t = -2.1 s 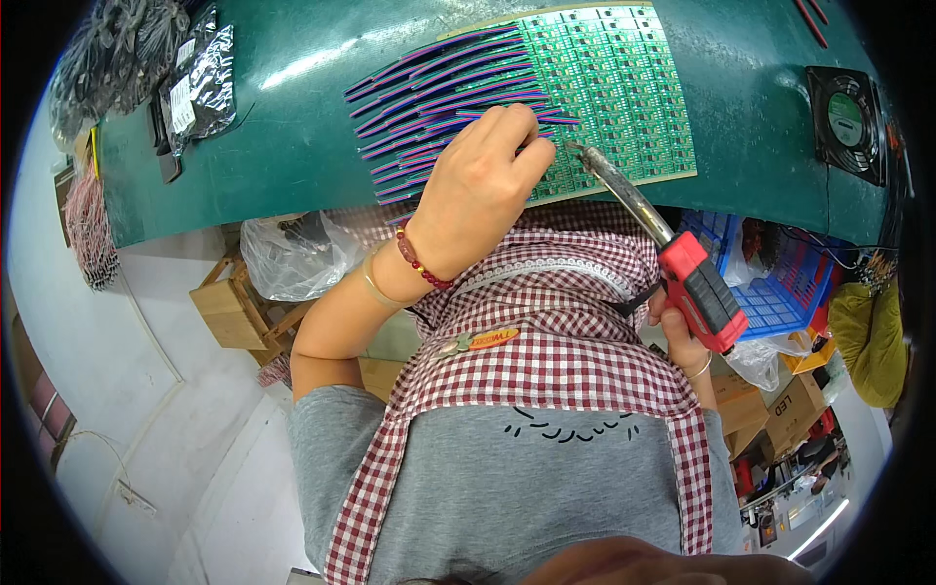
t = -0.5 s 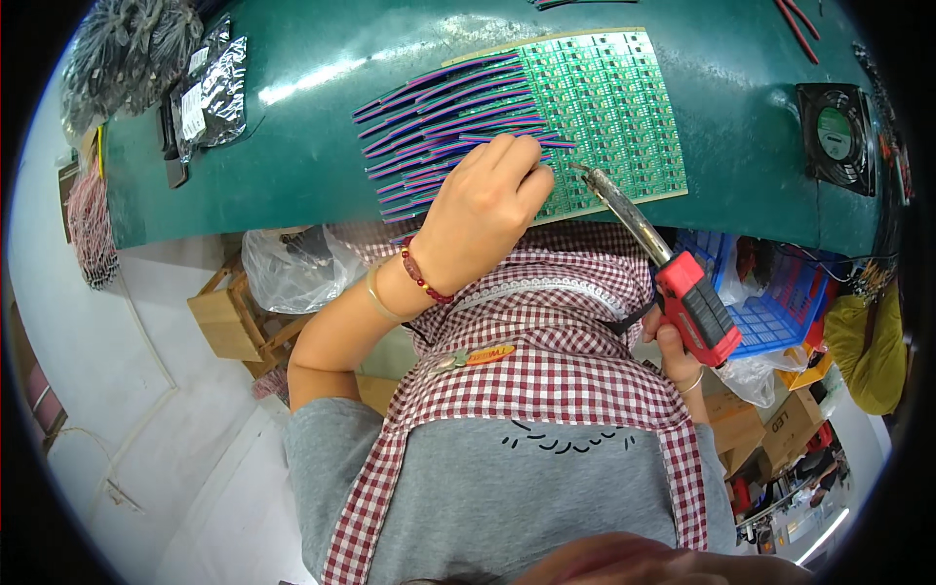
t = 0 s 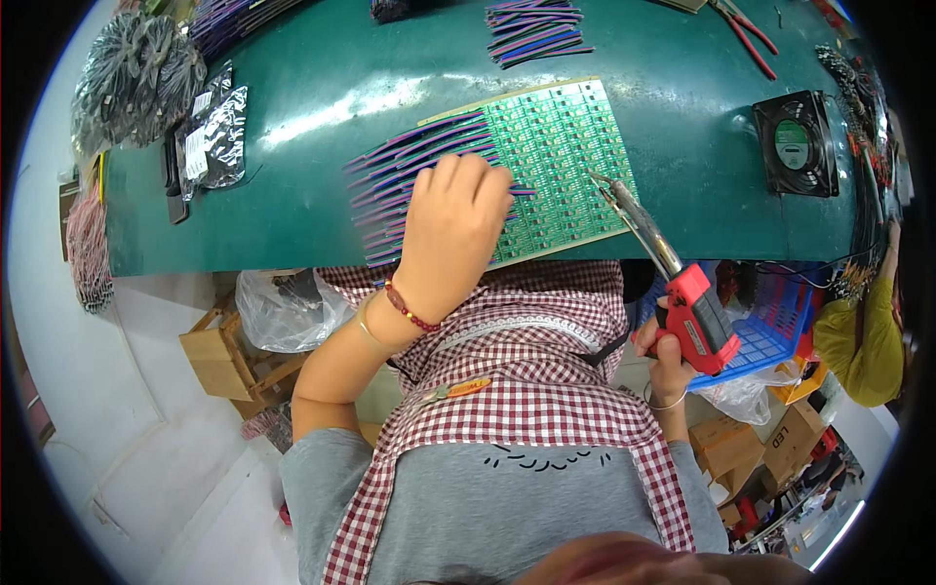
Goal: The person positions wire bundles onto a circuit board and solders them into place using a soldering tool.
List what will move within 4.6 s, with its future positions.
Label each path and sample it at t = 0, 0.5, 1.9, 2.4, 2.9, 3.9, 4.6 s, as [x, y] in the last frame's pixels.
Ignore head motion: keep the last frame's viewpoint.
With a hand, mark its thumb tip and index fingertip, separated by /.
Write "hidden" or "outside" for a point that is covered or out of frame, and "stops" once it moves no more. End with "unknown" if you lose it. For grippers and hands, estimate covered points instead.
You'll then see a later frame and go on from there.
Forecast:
red soldering gun: [687, 292] [677, 305] [646, 310] [650, 311] [643, 316] [645, 317] [651, 317]
short multicolored ribbon wire: [475, 190] [469, 219] [472, 222] [473, 222] [474, 224] [476, 226] hidden
left hand: [506, 204]/[508, 195] [501, 237]/[503, 227] [493, 237]/[511, 224] stops
right hand: [665, 340]/[660, 295] [659, 353]/[651, 306] [617, 355]/[619, 339] stops

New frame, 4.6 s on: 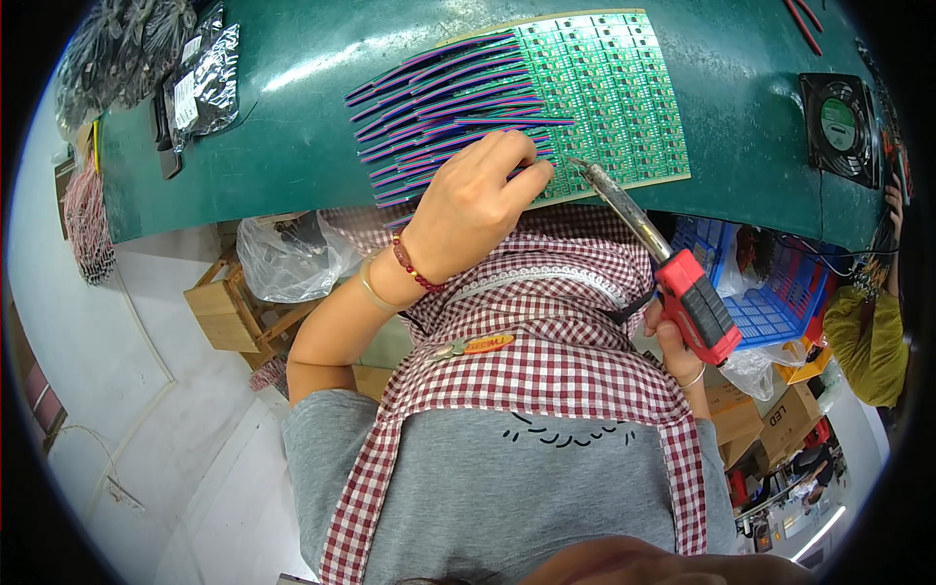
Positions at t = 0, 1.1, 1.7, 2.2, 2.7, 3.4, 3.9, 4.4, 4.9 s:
red soldering gun: [680, 279] [705, 272] [696, 280] [675, 279] [677, 285] [678, 288] [678, 289] [681, 290] [670, 288]
short multicolored ribbon wire: [515, 121] [518, 120] [494, 175] [497, 179] stops
right hand: [644, 317]/[648, 307] [675, 320]/[679, 265] [675, 332]/[674, 274] [643, 323]/[644, 309] stops

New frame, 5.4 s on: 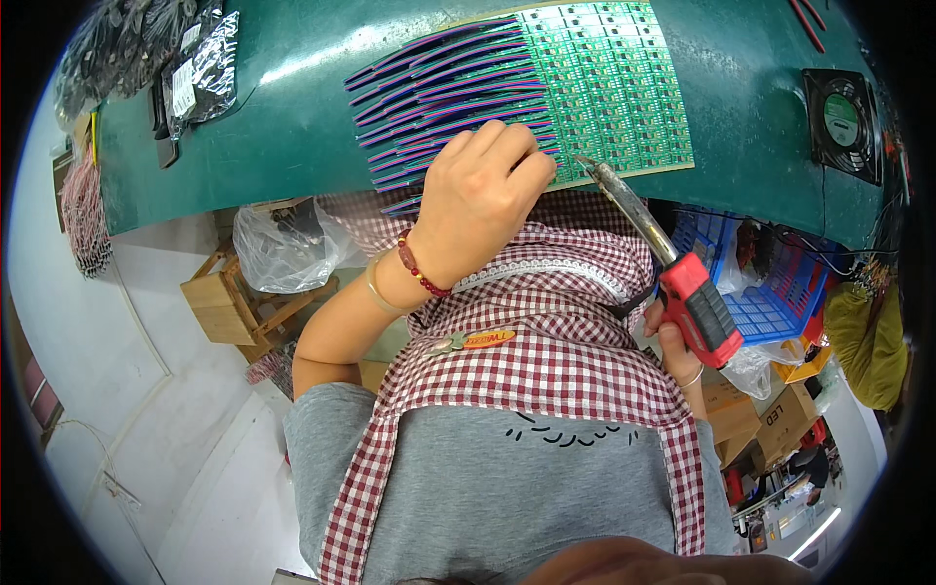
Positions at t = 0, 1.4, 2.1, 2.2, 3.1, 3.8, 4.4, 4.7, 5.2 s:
red soldering gun: [683, 282] [735, 260] [690, 282] [688, 283] [687, 286] [674, 287] [683, 294] [675, 288] [675, 290]
left hand: [541, 175]/[539, 170] [533, 73]/[524, 68] [542, 188]/[548, 176] stops
right hand: [648, 321]/[652, 307] [707, 307]/[700, 249] [668, 331]/[665, 276] [663, 332]/[661, 277] [654, 330]/[654, 319] [642, 321]/[647, 312] stops

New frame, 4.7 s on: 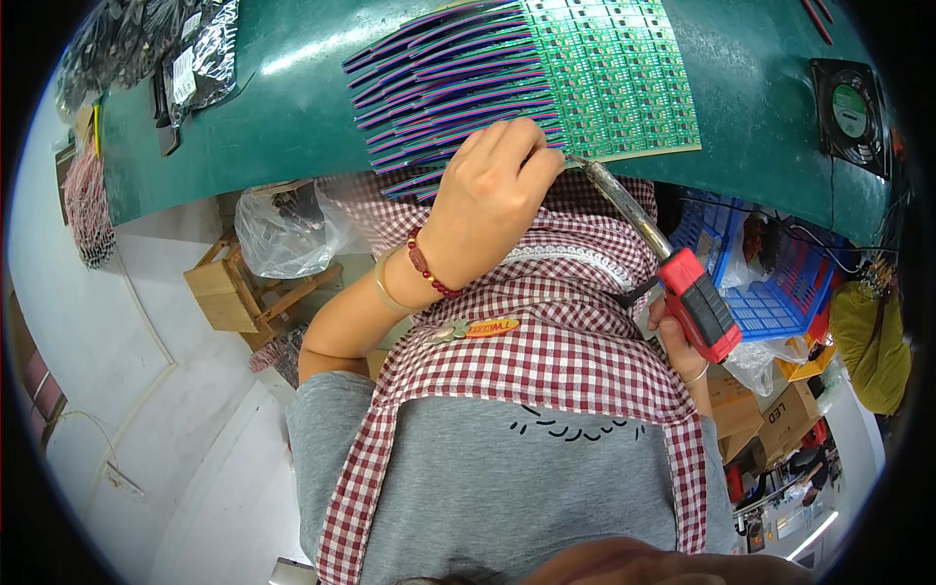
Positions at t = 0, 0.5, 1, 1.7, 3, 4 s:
red soldering gun: [682, 278] [681, 280] [680, 279] [719, 272] [773, 160] [713, 195]
green circuit board panel with wires: [569, 72] [569, 72] [569, 72] [569, 72] [554, 94] [557, 146]
short multicolored ribbon wire: [505, 165] [505, 165] [505, 166] [501, 166] [491, 255] [491, 255]
short multicolored ribbon wire: hidden hidden hidden hidden [437, 44] [531, 65]
left hand: [549, 170]/[548, 161] [548, 170]/[548, 161] [549, 170]/[547, 162] [544, 171]/[547, 164] [456, 51]/[448, 38] [553, 65]/[547, 58]
right hand: [650, 313]/[654, 303] [651, 312]/[653, 302] [649, 316]/[654, 305] [686, 323]/[687, 267] [765, 207]/[732, 154] [691, 253]/[687, 211]

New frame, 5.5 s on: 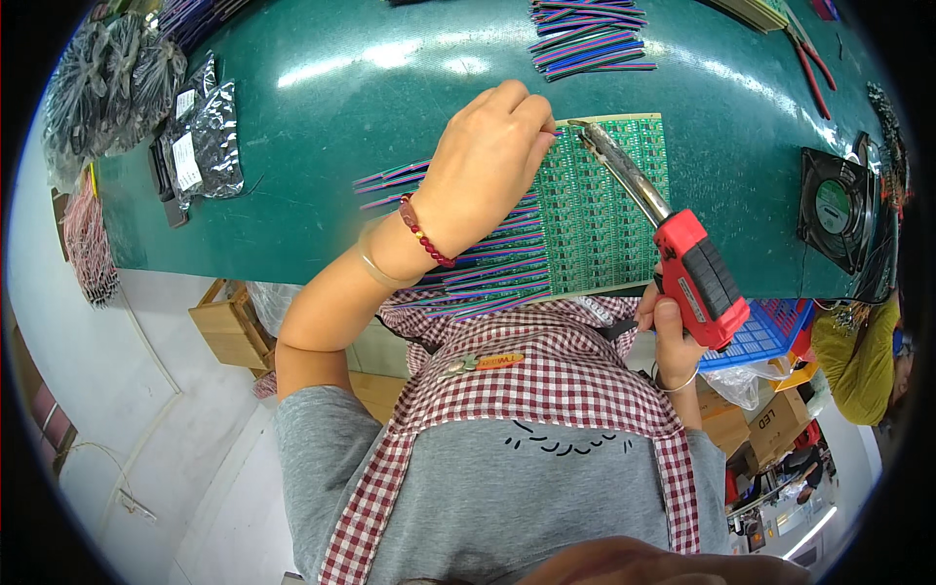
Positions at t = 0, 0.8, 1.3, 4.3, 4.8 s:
right hand: [651, 302]/[657, 261] [650, 294]/[656, 258] [652, 290]/[660, 253] [647, 299]/[652, 280] [649, 299]/[653, 270]

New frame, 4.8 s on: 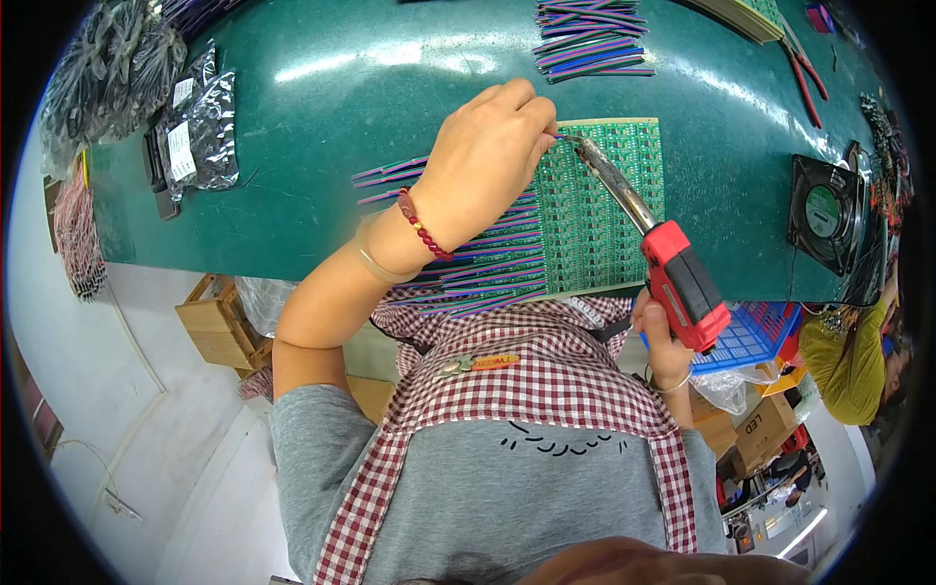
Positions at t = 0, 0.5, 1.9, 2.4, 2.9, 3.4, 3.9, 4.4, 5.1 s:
red soldering gun: [667, 253] [675, 255] [836, 291] [680, 260] [673, 252] [679, 257] [669, 253] [676, 249] [708, 259]
short multicolored ribbon wire: hidden hidden [506, 121] [529, 127] stops
right hand: [641, 305]/[646, 277] [648, 305]/[654, 273] [821, 292]/[818, 283] [655, 307]/[659, 271] [642, 299]/[642, 278] [645, 303]/[652, 269] [641, 300]/[646, 269] [644, 298]/[652, 260] [679, 303]/[679, 262]

